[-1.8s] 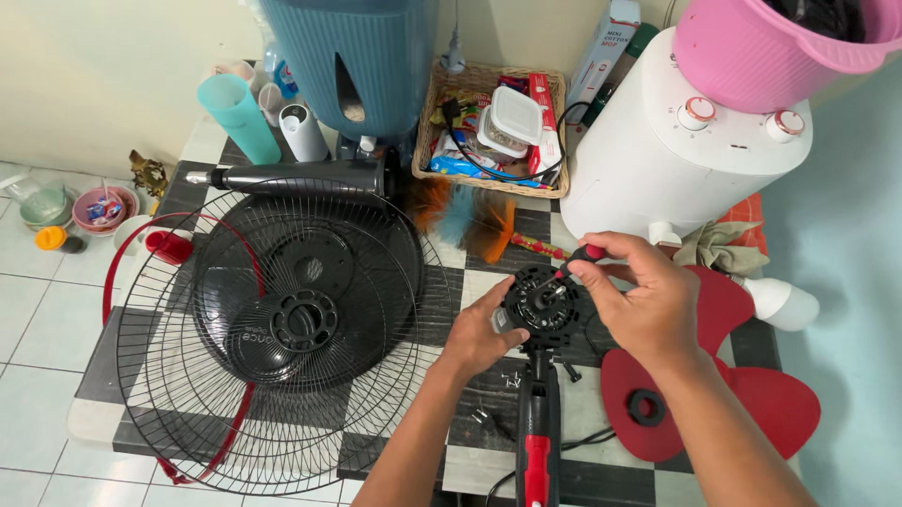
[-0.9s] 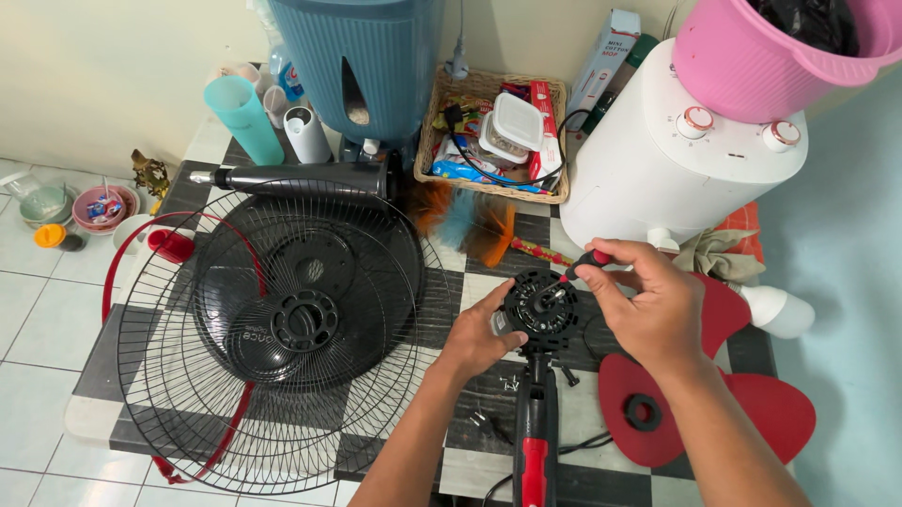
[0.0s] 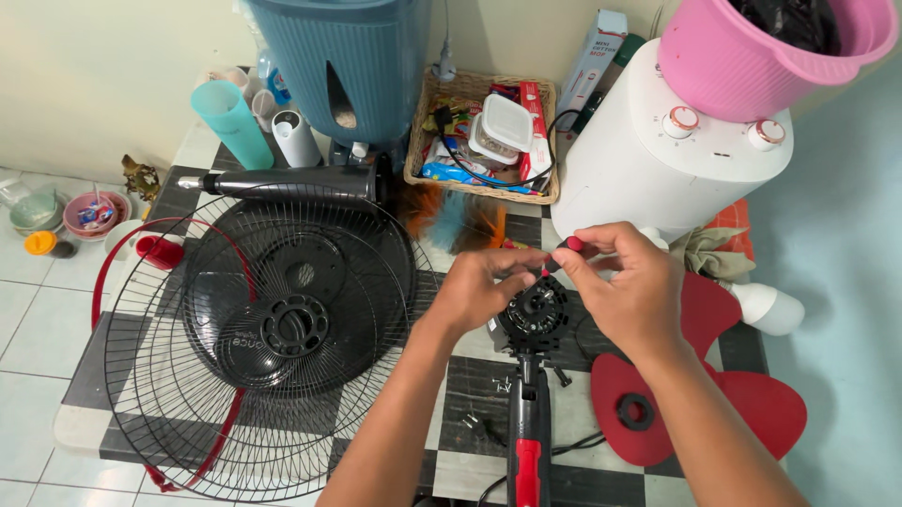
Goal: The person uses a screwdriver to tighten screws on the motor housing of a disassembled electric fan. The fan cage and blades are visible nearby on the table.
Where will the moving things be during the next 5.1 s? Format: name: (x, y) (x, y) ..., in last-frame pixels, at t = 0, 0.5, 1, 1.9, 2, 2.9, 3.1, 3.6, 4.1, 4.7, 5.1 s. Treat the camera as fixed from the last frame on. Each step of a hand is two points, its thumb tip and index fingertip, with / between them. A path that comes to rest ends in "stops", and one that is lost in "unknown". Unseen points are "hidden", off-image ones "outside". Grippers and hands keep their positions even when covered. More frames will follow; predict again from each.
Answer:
red and black screwdriver: (554, 262) (557, 254) (557, 254) (557, 254) (557, 255) (549, 255) (550, 252) (550, 254) (571, 257) (588, 262) (569, 266)
left hand: (532, 281)/(542, 255) (553, 277)/(549, 252) (556, 275)/(559, 246) (544, 277)/(542, 259) (549, 277)/(540, 259) (539, 283)/(533, 275) (544, 283)/(526, 276) (536, 291)/(532, 280) (503, 304)/(512, 285) (497, 298)/(500, 292) (501, 300)/(508, 296)
right hand: (560, 251)/(575, 235) (557, 252)/(564, 229) (553, 255)/(562, 229) (565, 250)/(559, 221) (559, 250)/(565, 218) (553, 247)/(564, 214) (552, 245)/(564, 217) (560, 251)/(560, 219) (585, 239)/(585, 206) (598, 250)/(603, 221) (572, 258)/(578, 229)

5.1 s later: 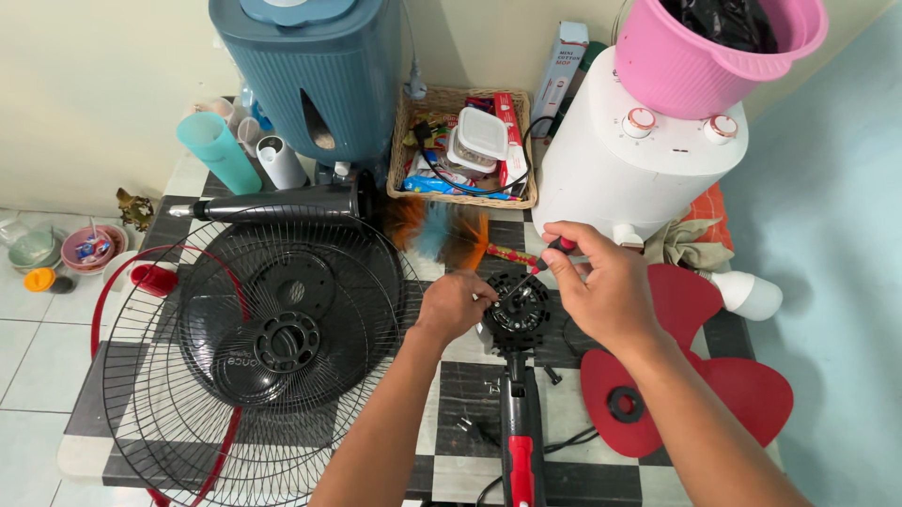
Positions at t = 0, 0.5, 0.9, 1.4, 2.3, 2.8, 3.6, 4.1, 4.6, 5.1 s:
red and black screwdriver: (541, 263) (535, 264) (536, 264) (536, 264) (537, 260) (534, 267) (540, 255) (582, 235) (607, 237) (598, 234)
small metal screw: (475, 296) (474, 296) (473, 295) (473, 294) (474, 294) (474, 294) (476, 292) (487, 274) (494, 271) (494, 271)
left hand: (488, 302)/(494, 297) (487, 304)/(495, 297) (489, 305)/(494, 297) (488, 304)/(494, 295) (489, 304)/(493, 293) (490, 302)/(494, 291) (501, 295)/(499, 285) (483, 277)/(485, 271) (486, 283)/(489, 280) (492, 240)/(496, 234)
right hand: (544, 255)/(547, 228) (535, 257)/(539, 229) (536, 255)/(555, 232) (537, 257)/(555, 234) (542, 252)/(559, 230) (535, 259)/(553, 236) (547, 245)/(567, 223) (609, 232)/(633, 208) (640, 236)/(661, 216) (632, 231)/(658, 208)

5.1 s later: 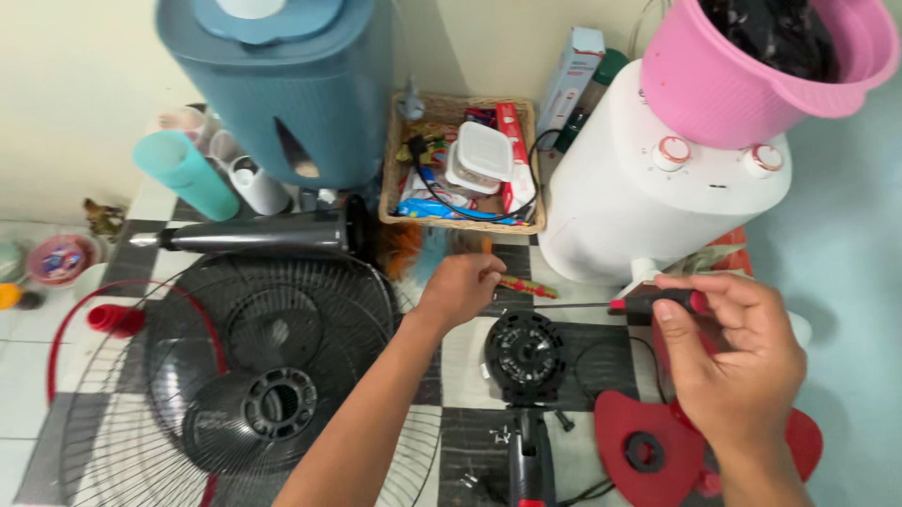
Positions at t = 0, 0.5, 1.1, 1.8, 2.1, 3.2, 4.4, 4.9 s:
red and black screwdriver: (623, 304) (594, 370) (579, 372) (576, 369) (578, 362) (558, 350) (586, 326) (585, 324)
black fan motor housing with red-trimmed column: (526, 399) (526, 399) (530, 392) (530, 393) (530, 393) (528, 425) stops
left hand: (495, 277)/(499, 269) (498, 372)/(495, 354) (528, 439)/(513, 384) (528, 439)/(514, 385) (528, 438)/(514, 385) (534, 383)/(524, 348) (589, 351)/(579, 319) (586, 353)/(585, 319)
right hand: (664, 305)/(697, 281) (616, 369)/(625, 336) (588, 368)/(601, 342) (579, 363)/(593, 335) (585, 355)/(599, 331) (578, 345)/(561, 327) (592, 332)/(594, 299) (581, 337)/(586, 312)

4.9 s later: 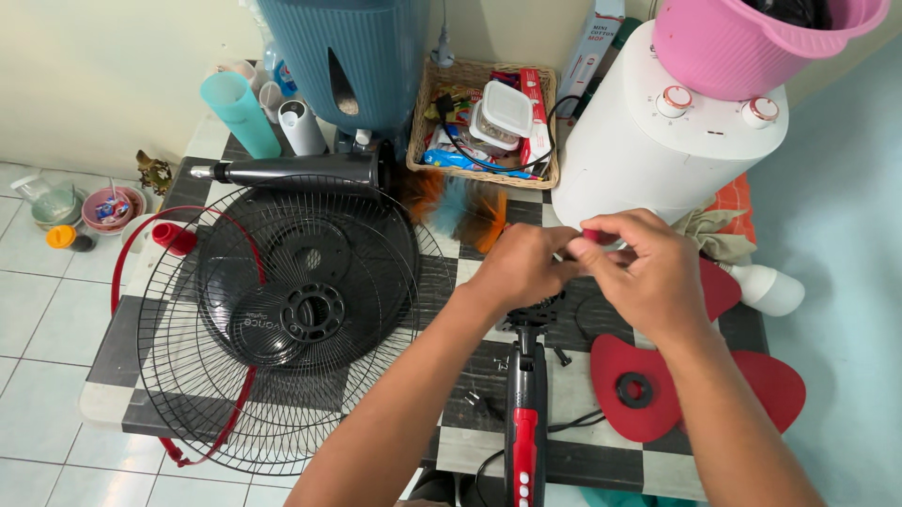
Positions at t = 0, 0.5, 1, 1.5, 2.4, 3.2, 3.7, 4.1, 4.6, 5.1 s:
red and black screwdriver: (584, 241) (580, 248) (582, 251) (576, 254) (576, 256) (573, 254) (586, 258) (621, 243) (677, 328) hidden
small metal screw: hidden hidden hidden hidden hidden hidden (522, 291) (515, 279) (494, 246) (498, 258)
left hand: (583, 272)/(585, 245) (588, 276)/(576, 247) (584, 278)/(575, 250) (584, 278)/(572, 252) (579, 282)/(565, 261) (568, 281)/(560, 260) (529, 306)/(538, 285) (507, 280)/(515, 271) (490, 247)/(495, 238) (498, 237)/(500, 236)
right hand: (579, 244)/(584, 223) (581, 243)/(591, 233) (581, 246)/(592, 231) (583, 246)/(590, 232) (579, 250)/(578, 225) (577, 253)/(584, 223) (604, 244)/(614, 213) (665, 224)/(673, 203) (690, 286)/(671, 275) (597, 346)/(587, 350)

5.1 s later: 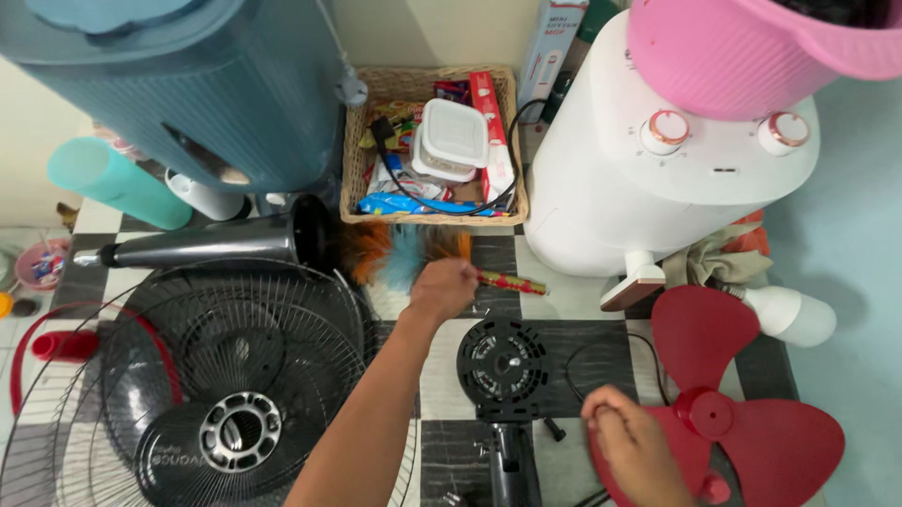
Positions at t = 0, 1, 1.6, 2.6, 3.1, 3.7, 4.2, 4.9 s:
red and black screwdriver: hidden hidden outside outside (586, 476) outside outside hidden
black fan motor housing with red-trimmed column: (506, 414) (507, 410) (513, 407) (523, 381) (532, 383) (558, 446) (562, 454) (648, 420)
left hand: (471, 281)/(474, 278) (480, 364)/(453, 371) (477, 362)/(455, 350) (465, 316)/(457, 313) (481, 374)/(375, 277) (504, 427)/(373, 275) (481, 413)/(394, 277) (440, 409)/(468, 316)
right hand: (598, 415)/(586, 419) (485, 451)/(514, 450) (495, 442)/(524, 445) (512, 438)/(540, 426) (511, 452)/(545, 433) (520, 496)/(560, 479) outside (669, 491)/(649, 457)

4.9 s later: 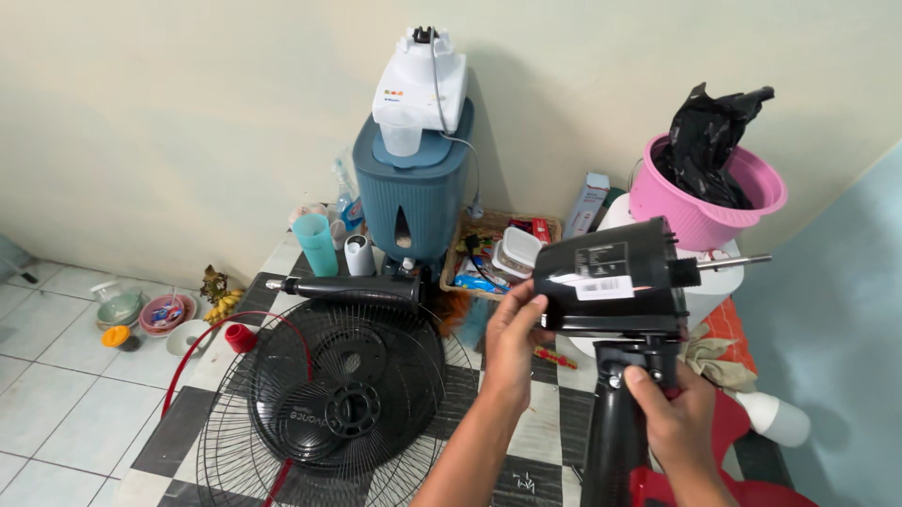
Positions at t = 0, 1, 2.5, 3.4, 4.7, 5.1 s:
red and black screwdriver: hidden hidden (578, 424) (648, 333) (664, 418) (665, 419)
black fan motor housing with red-trimmed column: (623, 324) (628, 330) (618, 338) (623, 295) (569, 327) (571, 332)
left hand: (539, 295)/(544, 278) (525, 355)/(534, 333) (589, 340)/(527, 252) (597, 486)/(588, 428) (548, 308)/(527, 272) (553, 313)/(514, 283)
right hand: (635, 371)/(627, 369) (661, 353)/(610, 355) (656, 365)/(598, 368) (619, 306)/(615, 309) (552, 358)/(579, 362) (558, 365)/(584, 373)

